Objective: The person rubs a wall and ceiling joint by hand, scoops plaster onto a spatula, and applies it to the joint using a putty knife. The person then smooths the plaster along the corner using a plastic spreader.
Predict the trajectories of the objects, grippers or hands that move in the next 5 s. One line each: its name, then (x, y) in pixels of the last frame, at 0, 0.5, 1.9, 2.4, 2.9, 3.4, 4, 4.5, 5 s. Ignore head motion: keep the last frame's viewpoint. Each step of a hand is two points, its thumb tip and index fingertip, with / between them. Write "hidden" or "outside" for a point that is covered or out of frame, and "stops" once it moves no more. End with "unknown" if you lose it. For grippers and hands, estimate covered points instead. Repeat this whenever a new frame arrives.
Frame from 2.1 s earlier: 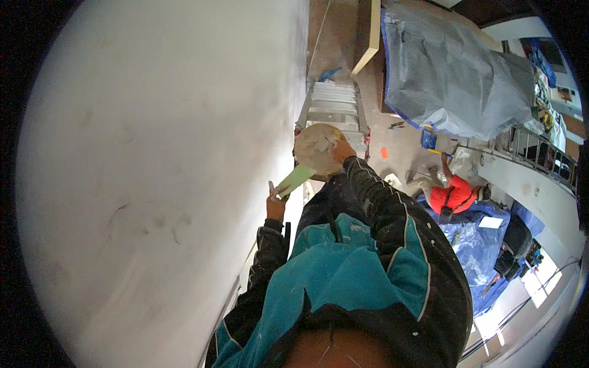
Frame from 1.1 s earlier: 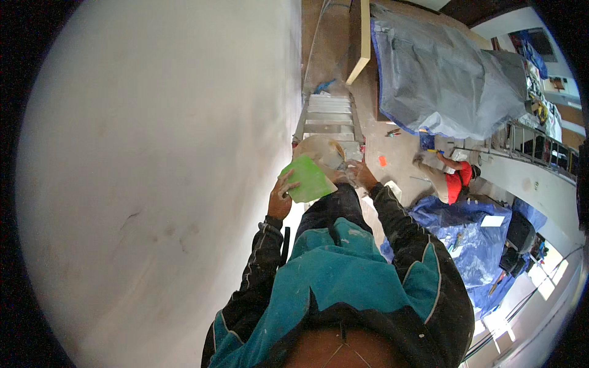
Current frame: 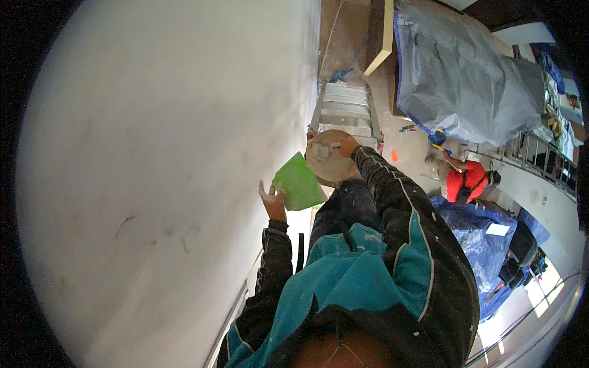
green plastic spreader: (298, 183) (301, 172) (300, 189) (306, 175) (321, 175) (325, 179) (302, 154) (293, 156) (295, 159)
metal putty knife: (329, 149) (344, 159) (338, 151) (353, 167) (349, 171) (354, 172) (355, 159) (355, 149) (351, 173)
left hand: (283, 191)/(263, 180) (286, 172)/(292, 166) (286, 189)/(289, 183) (291, 172)/(297, 167) (307, 167)/(314, 161) (300, 160)/(303, 152) (297, 152)/(297, 144) (279, 166)/(282, 155) (280, 167)/(284, 155)
right hand: (331, 152)/(330, 147) (353, 161)/(348, 159) (333, 156)/(333, 148) (360, 174)/(358, 164) (366, 183)/(355, 175) (362, 177)/(357, 163) (342, 142)/(340, 131) (358, 164)/(359, 152) (355, 188)/(353, 166)

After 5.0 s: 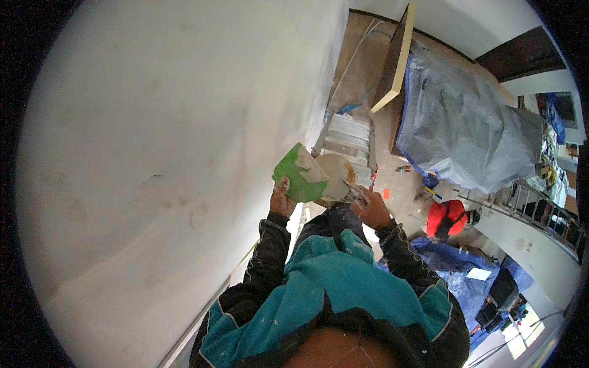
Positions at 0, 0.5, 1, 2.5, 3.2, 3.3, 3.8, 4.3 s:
green plastic spreader: (300, 174) (306, 173) (307, 171) (300, 150) (283, 152) (287, 151) (298, 148) (296, 152)
metal putty knife: (351, 192) (337, 184) (337, 180) hidden hidden hidden hidden hidden
left hand: (286, 179)/(290, 169) (293, 181)/(294, 170) (292, 176)/(297, 167) (280, 151)/(288, 144) (276, 150)/(285, 143) (277, 151)/(286, 145) (278, 163)/(286, 154) (291, 170)/(284, 158)
right hand: (353, 207)/(353, 187) (339, 199)/(340, 181) (345, 199)/(348, 184) unknown

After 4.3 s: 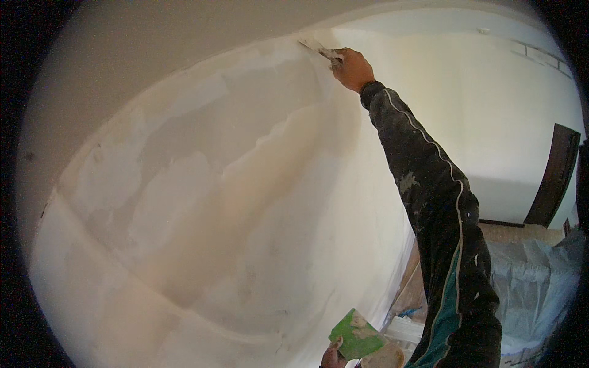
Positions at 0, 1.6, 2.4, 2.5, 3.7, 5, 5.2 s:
metal putty knife: (318, 50) (328, 46) (323, 45) (321, 45) (322, 52) (331, 39) (335, 51)
left hand: (347, 348)/(344, 338) (339, 336)/(344, 330) stops
right hand: (333, 64)/(336, 52) (342, 59)/(337, 48) (338, 60)/(336, 46) (335, 61)/(333, 47) (336, 68)/(331, 54) (349, 51)/(340, 40) (351, 61)/(339, 49)

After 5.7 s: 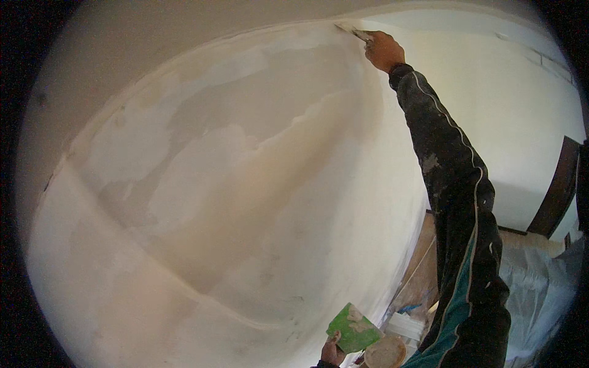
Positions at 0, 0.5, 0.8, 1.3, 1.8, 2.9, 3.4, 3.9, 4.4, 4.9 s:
green plastic spreader: (352, 329) (353, 329) (355, 329) (355, 328) (357, 328) (335, 340) (336, 347) (332, 332) (356, 350) (339, 339)
metal putty knife: (352, 31) (348, 25) (366, 25) (339, 25) (338, 25) (380, 323) (365, 354) (393, 345) (390, 351) (387, 344)
left hand: (336, 338)/(341, 331) (340, 336)/(343, 329) (339, 336)/(343, 329) (339, 332)/(344, 325) (342, 331)/(346, 324) (321, 336)/(329, 329) (322, 341)/(332, 330) (312, 341)/(312, 324) outside/(349, 365) (323, 341)/(329, 332)
right hand: (366, 46)/(359, 32) (367, 39)/(361, 26) (378, 42)/(375, 28) (358, 40)/(356, 27) (352, 43)/(345, 30) (400, 335)/(383, 327) (393, 355)/(392, 337) (406, 355)/(406, 336) outside/(400, 347) (394, 360)/(400, 342)

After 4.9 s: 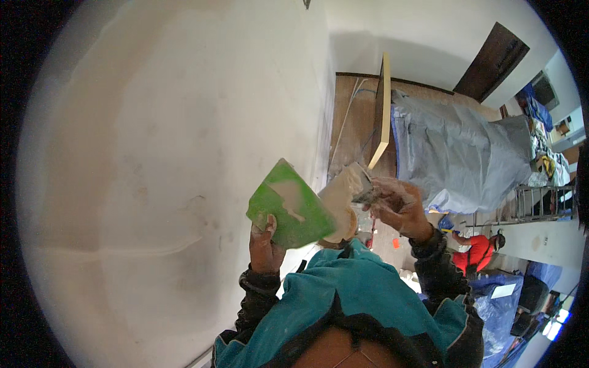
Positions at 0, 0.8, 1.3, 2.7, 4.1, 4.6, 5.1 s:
green plastic spreader: (288, 206) (311, 212) (302, 233) (258, 23) hidden outside hidden
metal putty knife: (352, 190) (356, 211) (346, 221) hidden hidden hidden hidden
left hand: (268, 216)/(271, 202) (294, 216)/(304, 210) (285, 232)/(292, 226) (103, 148)/(93, 129) (173, 269)/(152, 280) (169, 265)/(147, 271) (170, 275)/(150, 283)
right hand: (372, 210)/(368, 182) (376, 228)/(372, 210) (348, 225)/(350, 218) (246, 63)/(243, 50) unknown

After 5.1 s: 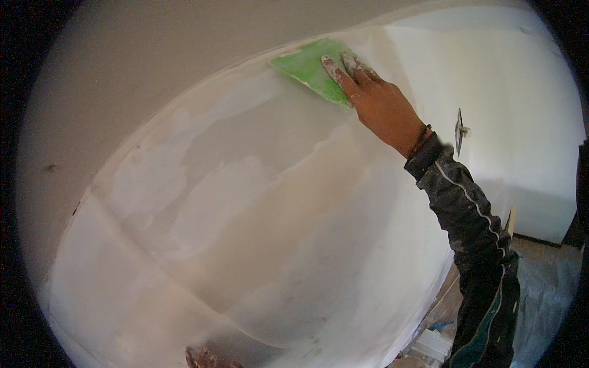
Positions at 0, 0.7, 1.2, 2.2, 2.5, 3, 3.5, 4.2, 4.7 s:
green plastic spreader: (318, 68) (339, 75) (378, 134) (348, 111) (368, 94) (340, 71) (356, 97) (362, 89) (375, 140)
left hand: (239, 360)/(217, 352) outside outside outside/(248, 364) outside/(261, 363) outside outside outside outside
right hand: (355, 92)/(332, 60) (375, 103)/(359, 69) (434, 148)/(402, 109) (392, 124)/(364, 99) (401, 115)/(382, 90) (378, 98)/(354, 66) (404, 126)/(376, 89) (400, 122)/(387, 82) (417, 156)/(395, 120)

